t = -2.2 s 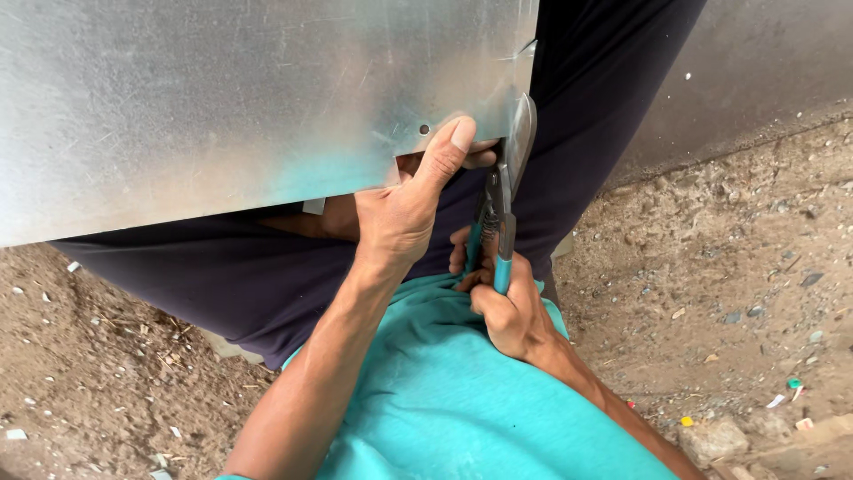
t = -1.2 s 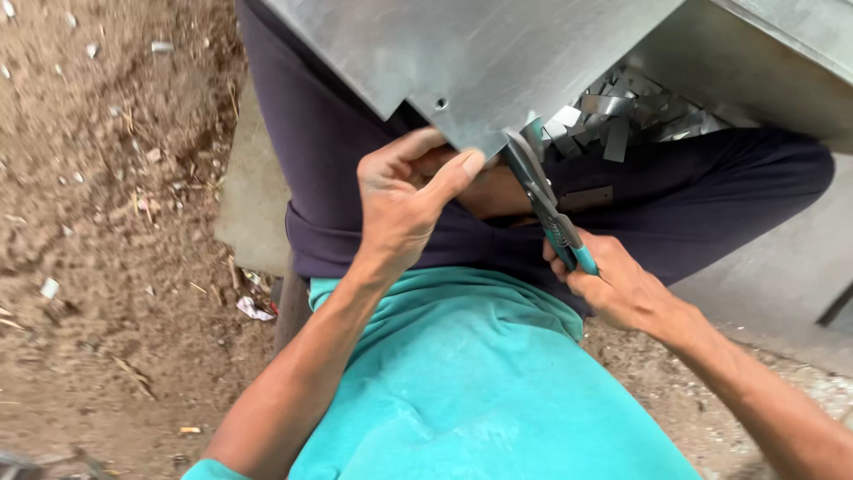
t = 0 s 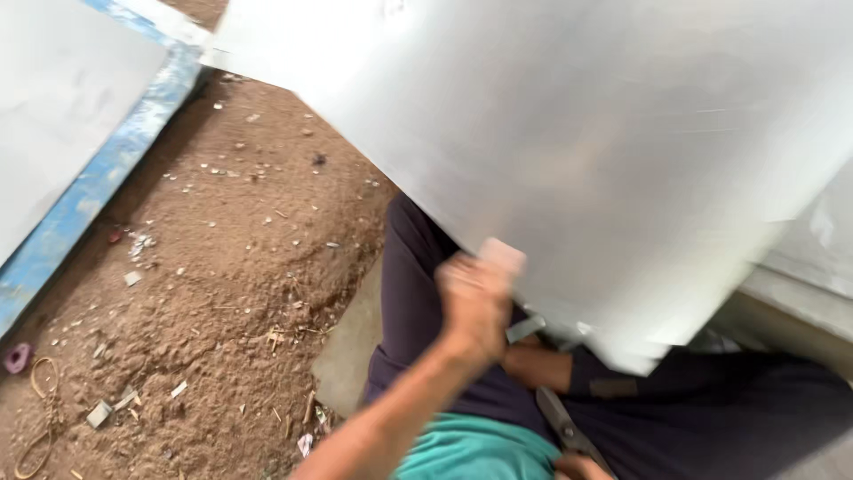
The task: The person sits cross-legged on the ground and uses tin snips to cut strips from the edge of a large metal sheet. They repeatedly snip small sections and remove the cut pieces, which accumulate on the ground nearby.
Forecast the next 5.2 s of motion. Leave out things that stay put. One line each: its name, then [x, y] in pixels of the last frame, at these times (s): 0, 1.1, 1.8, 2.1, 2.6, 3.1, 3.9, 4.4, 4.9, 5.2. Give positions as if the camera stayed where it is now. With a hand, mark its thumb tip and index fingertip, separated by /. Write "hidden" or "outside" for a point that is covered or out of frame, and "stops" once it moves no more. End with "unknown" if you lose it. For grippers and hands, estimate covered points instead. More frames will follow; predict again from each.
large metal sheet: [573, 147] [619, 235] [842, 400] [737, 396] [811, 460] [799, 456] [773, 441] outside [604, 400] [587, 393]
teal-handled tin snips: [570, 432] outside outside outside outside outside outside outside outside outside
small dark metal marking gauge: [613, 388] [613, 388] [613, 388] outside outside outside hidden hidden outside outside
left hand: [508, 251]/[499, 255] [572, 373]/[562, 396] outside outside outside outside outside outside outside/[596, 477] [572, 478]/[580, 467]
right hand: [567, 374]/[552, 362] outside outside outside outside outside outside outside outside outside

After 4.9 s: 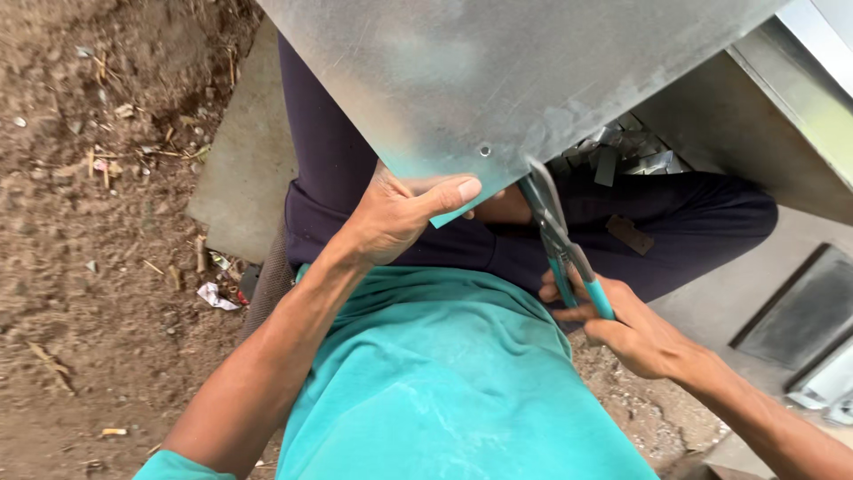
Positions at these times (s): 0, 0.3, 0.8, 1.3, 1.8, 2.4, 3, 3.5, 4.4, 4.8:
large metal sheet: [493, 73] [470, 65] [546, 64] [604, 92] [616, 80] [576, 57] [667, 56] [678, 69] [527, 77] [523, 63]
teal-handled tin snips: [562, 243] [555, 225] [614, 258] [617, 276] [614, 263] [606, 255] [649, 266] [660, 254] [567, 207] [568, 197]
left hand: [469, 191]/[481, 180] [452, 182]/[462, 172] [552, 153]/[552, 157] [668, 197]/[661, 184] [673, 201]/[670, 192] [646, 201]/[640, 191] [737, 201]/[729, 189] [757, 212]/[746, 198] [500, 154]/[485, 89] [491, 154]/[484, 103]
right hand: [592, 330]/[552, 273] [588, 310]/[556, 272] [610, 350]/[577, 303] [578, 352]/[570, 291] [568, 317]/[562, 289] [572, 281]/[560, 263] [592, 321]/[591, 262] [589, 297]/[590, 275] [613, 285]/[574, 240] [608, 261]/[600, 253]

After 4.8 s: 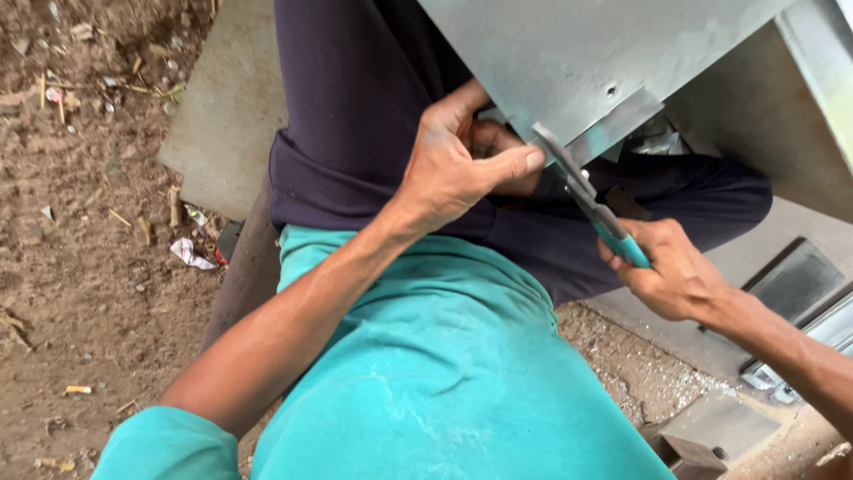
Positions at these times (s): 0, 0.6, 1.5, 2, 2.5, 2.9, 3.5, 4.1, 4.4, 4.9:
large metal sheet: [586, 56] [609, 66] [516, 16] outside [649, 16] [636, 47] [636, 55] [627, 61] [609, 42] [574, 19]
teal-handled tin snips: [586, 197] [600, 250] [589, 290] [599, 289] [648, 247] [650, 249] [651, 285] [666, 220] [675, 225] [640, 206]
left hand: [536, 152]/[531, 94] [509, 143]/[529, 123] [627, 150]/[609, 139] [537, 127]/[544, 109] [703, 169]/[706, 167] [705, 182]/[697, 180] [615, 112]/[610, 102] [670, 137]/[658, 131] [701, 142]/[689, 131] [709, 157]/[692, 145]
right hand: [622, 266]/[613, 257] [616, 314]/[616, 313] [570, 350]/[566, 351] [574, 349]/[570, 348] [588, 311]/[574, 271] [607, 312]/[593, 288] [617, 338]/[599, 321] [662, 297]/[645, 286] [644, 306]/[621, 275] [578, 249]/[564, 251]

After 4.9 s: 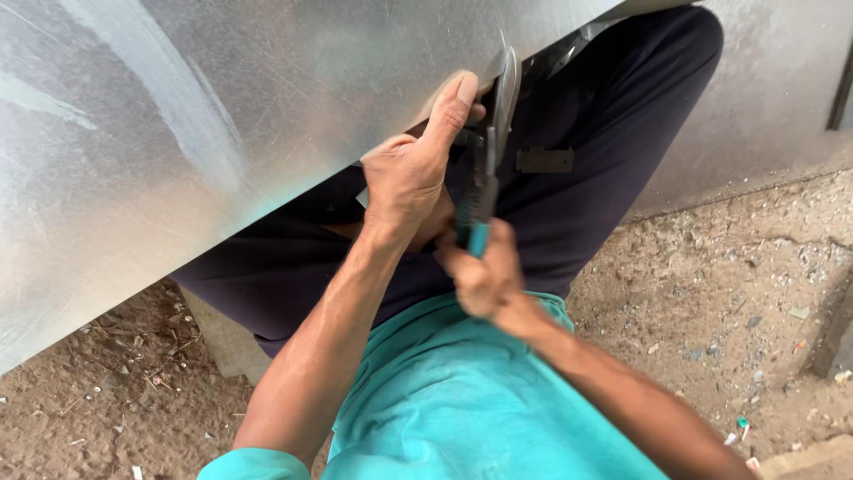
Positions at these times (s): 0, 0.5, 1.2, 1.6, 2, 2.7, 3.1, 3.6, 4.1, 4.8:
large metal sheet: [233, 120] [280, 94] [164, 148] [125, 192] [137, 172] [111, 158] [78, 143] [32, 151] [223, 102] outside
teal-handled tin snips: [488, 160] [584, 188] [485, 203] [311, 216] [352, 158] [363, 143] [459, 178] [490, 264] stops
small dark metal marking gauge: [544, 161] [544, 161] [544, 161] [544, 161] [544, 161] [544, 161] [544, 161] [546, 146] [548, 130] hidden
left hand: [463, 103]/[463, 90] [513, 109]/[510, 69] [108, 281]/[111, 257] [200, 224]/[224, 197] [218, 200]/[241, 179] [346, 117]/[346, 85] [301, 38]/[334, 38] [188, 225]/[124, 210] [264, 231]/[254, 223] [416, 93]/[406, 69]
right hand: [458, 237]/[454, 243] [561, 256]/[553, 254] [523, 257]/[511, 258] [421, 241]/[398, 228] [461, 169]/[461, 169] [382, 242]/[393, 242] [526, 225]/[534, 202] [484, 173]/[488, 134] [535, 150]/[537, 117] [498, 125]/[471, 106]

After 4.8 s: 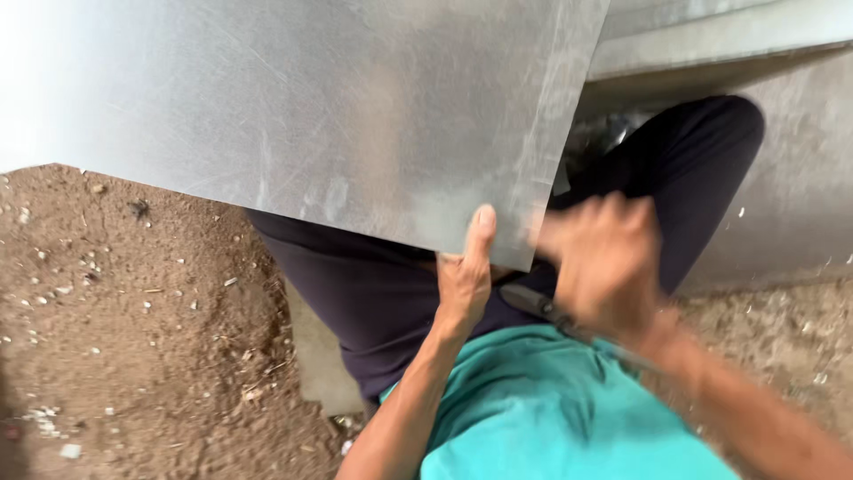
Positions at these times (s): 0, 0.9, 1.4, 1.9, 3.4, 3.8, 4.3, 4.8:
large metal sheet: [327, 107] [338, 137] [329, 154] [327, 162] [425, 183] [322, 181] [287, 190] [304, 174]
teal-handled tin snips: [553, 315] [553, 315] [553, 315] [553, 315] [591, 340] [441, 306] [358, 286] [368, 269]
small dark metal marking gauge: hidden [583, 146] [557, 179] [572, 219] stops
small metal strip: hidden hidden hidden hidden hidden hidden [262, 261] [294, 251]
left hand: [491, 198]/[482, 177] [486, 240]/[497, 253] [478, 246]/[484, 267] [363, 252]/[372, 257] [560, 251]/[554, 241] [284, 271]/[289, 263] [273, 277]/[286, 277] [305, 271]/[310, 282]
right hand: [558, 221]/[535, 206] [581, 152]/[583, 147] [571, 175]/[567, 167] [633, 387]/[642, 345] [599, 402]/[582, 395] [514, 356]/[488, 326] [433, 324]/[421, 312] [443, 305]/[441, 299]

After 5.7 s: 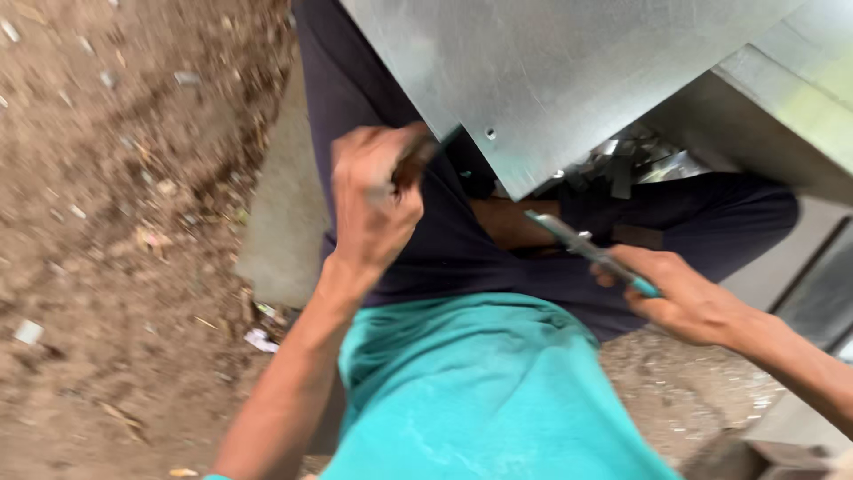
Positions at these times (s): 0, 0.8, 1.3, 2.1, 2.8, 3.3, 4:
large metal sheet: [546, 67] [519, 91] [616, 115] [629, 135] [484, 99] [445, 96] [439, 111]
teal-handled tin snips: [589, 252] [614, 176] [633, 301] [647, 287] [584, 227] [575, 169] [514, 188]
left hand: [425, 160]/[437, 119] [473, 130]/[468, 162] [706, 235]/[694, 227] [711, 241]/[696, 229] [487, 176]/[460, 149] [445, 164]/[454, 148] [458, 156]/[460, 141]
right hand: [637, 296]/[602, 271] [692, 223]/[678, 219] [600, 374]/[581, 319] [606, 337]/[599, 306] [615, 306]/[584, 269] [620, 236]/[588, 215] [505, 290]/[490, 267]

